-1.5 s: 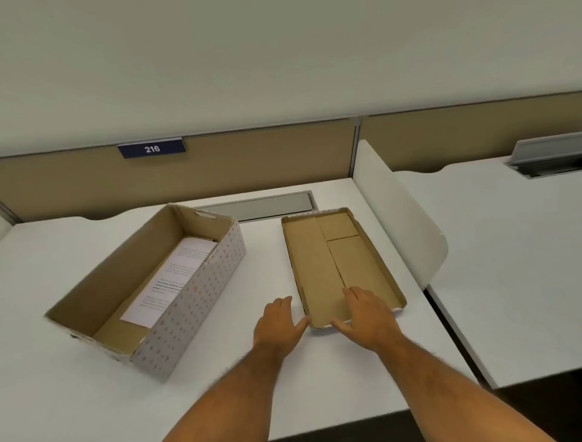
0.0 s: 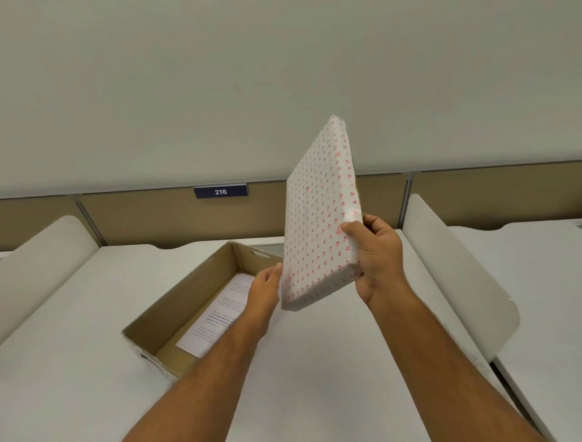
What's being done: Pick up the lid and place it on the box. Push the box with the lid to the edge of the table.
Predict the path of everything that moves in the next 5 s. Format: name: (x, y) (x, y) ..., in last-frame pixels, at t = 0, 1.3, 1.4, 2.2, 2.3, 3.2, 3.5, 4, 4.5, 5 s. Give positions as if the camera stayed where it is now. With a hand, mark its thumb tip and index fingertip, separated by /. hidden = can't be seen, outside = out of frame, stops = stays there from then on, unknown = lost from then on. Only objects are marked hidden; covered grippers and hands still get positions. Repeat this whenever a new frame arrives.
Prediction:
white box lid with pink hearts: (318, 214) (206, 301) (206, 303) (212, 305) (212, 304) (199, 306) (204, 307) (213, 309) (208, 312) (186, 301)
heart-patterned cardboard box: (207, 310) (207, 310) (207, 310) (207, 310) (207, 310) (207, 310) (207, 310) (171, 389) (199, 343) (176, 328)
left hand: (275, 262)/(282, 271) (157, 298)/(161, 290) (155, 302)/(160, 294) (179, 303)/(178, 282) (179, 303)/(178, 283) (165, 321)/(174, 286) (166, 324)/(176, 289) (187, 291)/(182, 280) (188, 292)/(178, 286) (152, 291)/(155, 275)
right hand: (341, 221)/(348, 218) (208, 344)/(236, 326) (209, 345)/(240, 327) (211, 323)/(248, 300) (206, 328)/(243, 307) (184, 375)/(209, 376) (190, 369)/(233, 344) (220, 308)/(259, 285) (198, 343)/(242, 315) (181, 333)/(213, 313)

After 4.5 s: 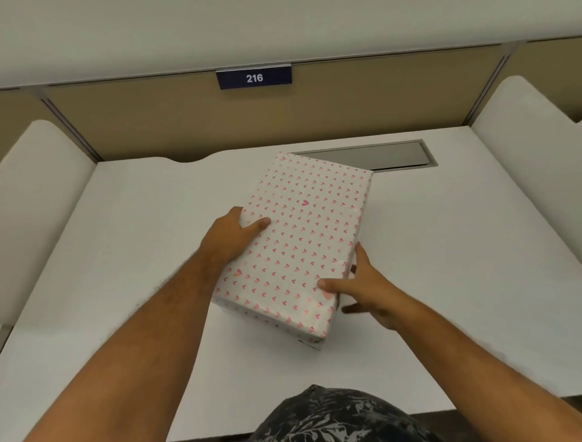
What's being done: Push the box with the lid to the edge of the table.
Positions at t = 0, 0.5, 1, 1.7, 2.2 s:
white box lid with pink hearts: (296, 240) (265, 229) (85, 188) (60, 180) (52, 165)
heart-patterned cardboard box: (293, 273) (242, 259) (35, 206) (14, 237) (16, 227)
left hand: (271, 218)/(242, 209) (229, 221)/(214, 199) (44, 197)/(30, 179) (35, 197)/(25, 186) (44, 197)/(38, 184)
right hand: (316, 281)/(342, 241) (286, 270)/(306, 241) (125, 226)/(145, 196) (80, 219)/(112, 191) (67, 207)/(100, 177)

